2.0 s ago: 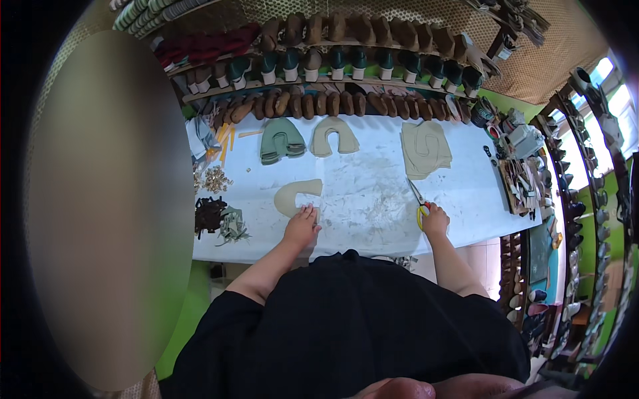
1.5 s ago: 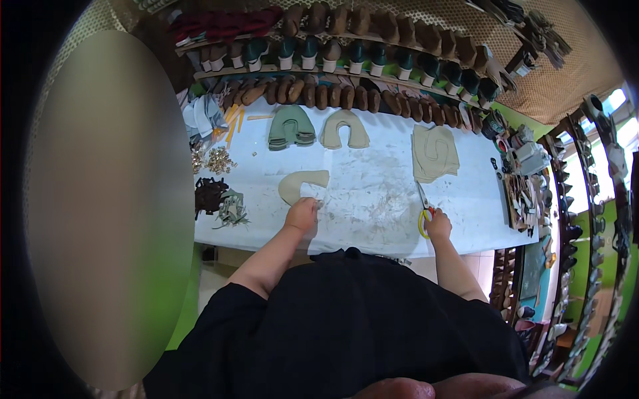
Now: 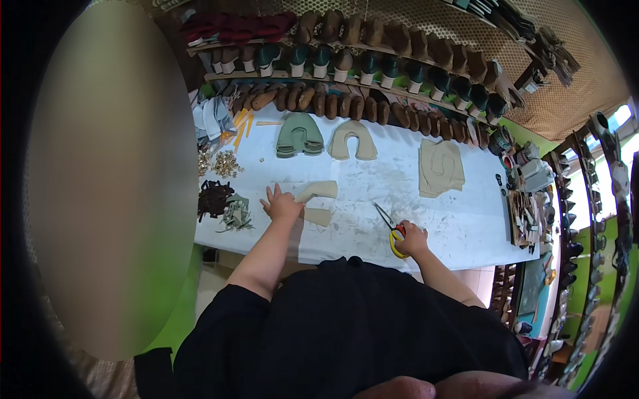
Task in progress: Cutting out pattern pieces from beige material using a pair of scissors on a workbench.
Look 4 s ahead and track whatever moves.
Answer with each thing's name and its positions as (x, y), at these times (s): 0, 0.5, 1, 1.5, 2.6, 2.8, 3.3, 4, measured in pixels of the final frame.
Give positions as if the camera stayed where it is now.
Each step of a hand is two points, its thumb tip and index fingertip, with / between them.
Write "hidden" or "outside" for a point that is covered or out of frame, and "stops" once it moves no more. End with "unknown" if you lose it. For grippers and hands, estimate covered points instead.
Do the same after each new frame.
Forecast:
scissors with yellow and red handles: (392, 227) (393, 228) (393, 227) (390, 229) (327, 245) stops
beige U-shaped pattern piece: (303, 197) (292, 192) (281, 192) (281, 194) (283, 204) stops
left hand: (303, 206)/(292, 200) (286, 195)/(281, 193) (302, 226)/(292, 209) (292, 224)/(290, 224) (303, 238)/(303, 232) stops
right hand: (399, 242)/(403, 226) (397, 241)/(403, 226) (398, 241)/(403, 226) (390, 243)/(397, 231) (327, 245)/(334, 255) stops

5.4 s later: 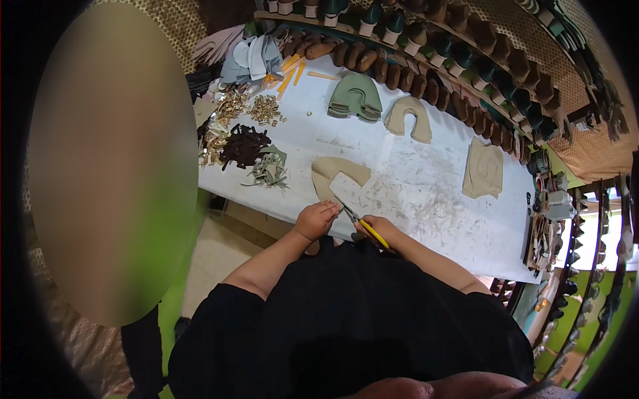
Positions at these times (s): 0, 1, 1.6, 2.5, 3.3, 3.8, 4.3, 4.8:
beige U-shaped pattern piece: (324, 171) (325, 175) (324, 179) (325, 182) (325, 183) (322, 185) stops
left hand: (338, 214)/(339, 208) (336, 219)/(337, 212) (336, 221)/(337, 214) (337, 221)/(341, 214) (341, 220)/(343, 213) (343, 219)/(345, 211) (318, 206)/(326, 195) (320, 212)/(327, 202)
right hand: (354, 225)/(361, 228) (350, 228)/(360, 227) (347, 228)/(358, 228) (344, 225)/(354, 229) (343, 225)/(353, 228) (344, 223)/(351, 229) (359, 209)/(353, 231) (353, 222)/(354, 235)

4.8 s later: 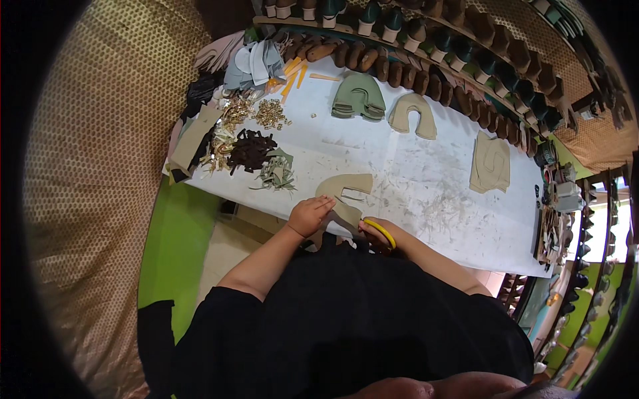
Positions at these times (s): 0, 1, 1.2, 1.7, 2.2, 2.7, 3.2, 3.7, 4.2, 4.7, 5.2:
scissors with yellow and red handles: (365, 224) (362, 234) (361, 235) (358, 237) (356, 235) (355, 235) (356, 233) (357, 236) (357, 235) (359, 236) (369, 236)
beige U-shaped pattern piece: (332, 189) (334, 193) (333, 193) (335, 194) (334, 195) (334, 197) (334, 197) (337, 198) (336, 199) (338, 200) (346, 201)
left hand: (327, 212)/(334, 202) (334, 220)/(339, 212) (336, 221)/(340, 213) (336, 223)/(340, 216) (335, 224)/(341, 217) (337, 226)/(343, 219) (339, 226)/(344, 218) (326, 219)/(335, 211) (332, 223)/(335, 216) (336, 226)/(340, 218) (337, 228)/(349, 210)
right hand: (360, 221)/(362, 234) (355, 237)/(364, 241) (355, 238)/(362, 242) (351, 239)/(360, 243) (350, 238)/(359, 242) (350, 237)/(359, 242) (349, 237)/(359, 242) (350, 235)/(357, 243) (349, 236)/(358, 243) (351, 236)/(361, 243) (364, 233)/(363, 246)

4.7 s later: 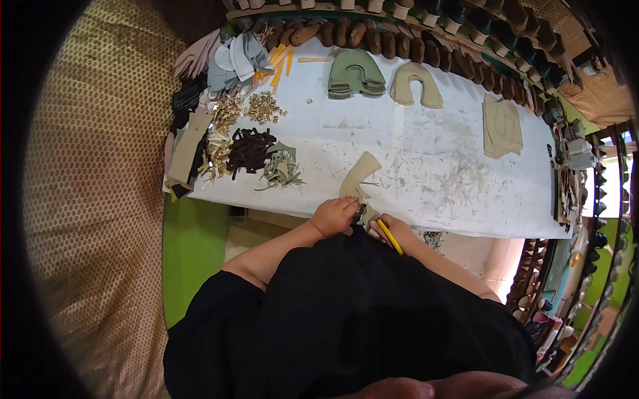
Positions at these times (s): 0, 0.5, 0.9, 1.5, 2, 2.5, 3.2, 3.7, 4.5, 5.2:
scissors with yellow and red handles: (378, 221) (389, 220) (391, 221) (390, 221) (392, 223) (390, 225) stops
beige U-shaped pattern piece: (350, 187) (359, 186) (361, 185) (360, 185) (360, 187) (360, 190) (361, 192) (361, 193) (361, 197) (362, 198)
left hand: (353, 214)/(356, 205) (354, 216)/(364, 195) (359, 217)/(364, 190) (360, 210)/(360, 204) (352, 210)/(361, 203) (352, 214)/(364, 206) stops
right hand: (371, 223)/(381, 227) (383, 218)/(384, 231) (392, 210)/(384, 230) (389, 212)/(383, 230) (387, 220)/(385, 232) (384, 230)/(384, 232) (383, 229)/(384, 228) (379, 227)/(383, 229) stops

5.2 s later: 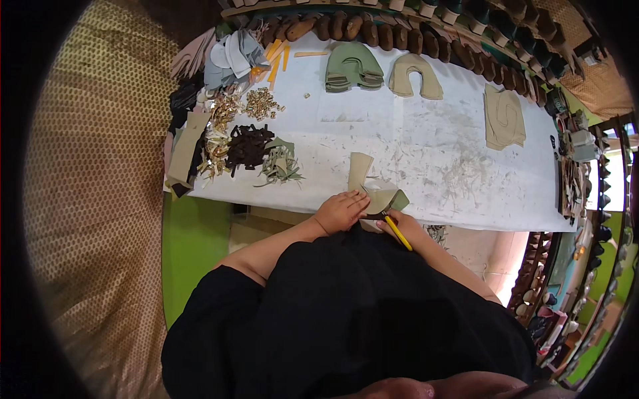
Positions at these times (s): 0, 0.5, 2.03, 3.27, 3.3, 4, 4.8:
left hand: (359, 213)/(368, 199) (349, 208)/(361, 200) (349, 210)/(359, 195) (347, 211)/(362, 195) (347, 210)/(361, 195) (344, 201)/(354, 191) (348, 206)/(356, 195)

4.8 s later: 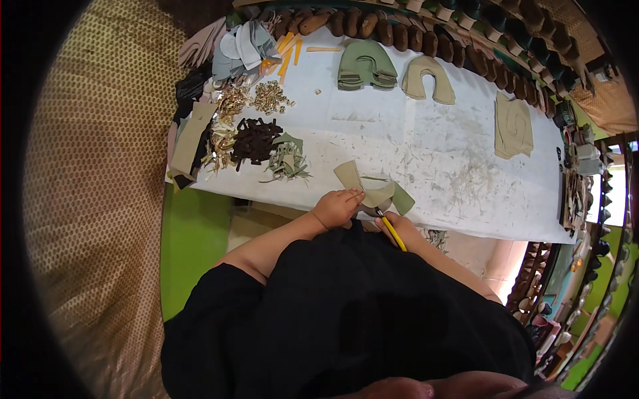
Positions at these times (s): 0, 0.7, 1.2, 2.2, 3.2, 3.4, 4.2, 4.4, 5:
right hand: (376, 220)/(386, 225) (374, 220)/(382, 220) (372, 220)/(380, 215) (371, 227)/(373, 207) (373, 218)/(383, 230) (368, 216)/(383, 224) (370, 217)/(377, 214) stops

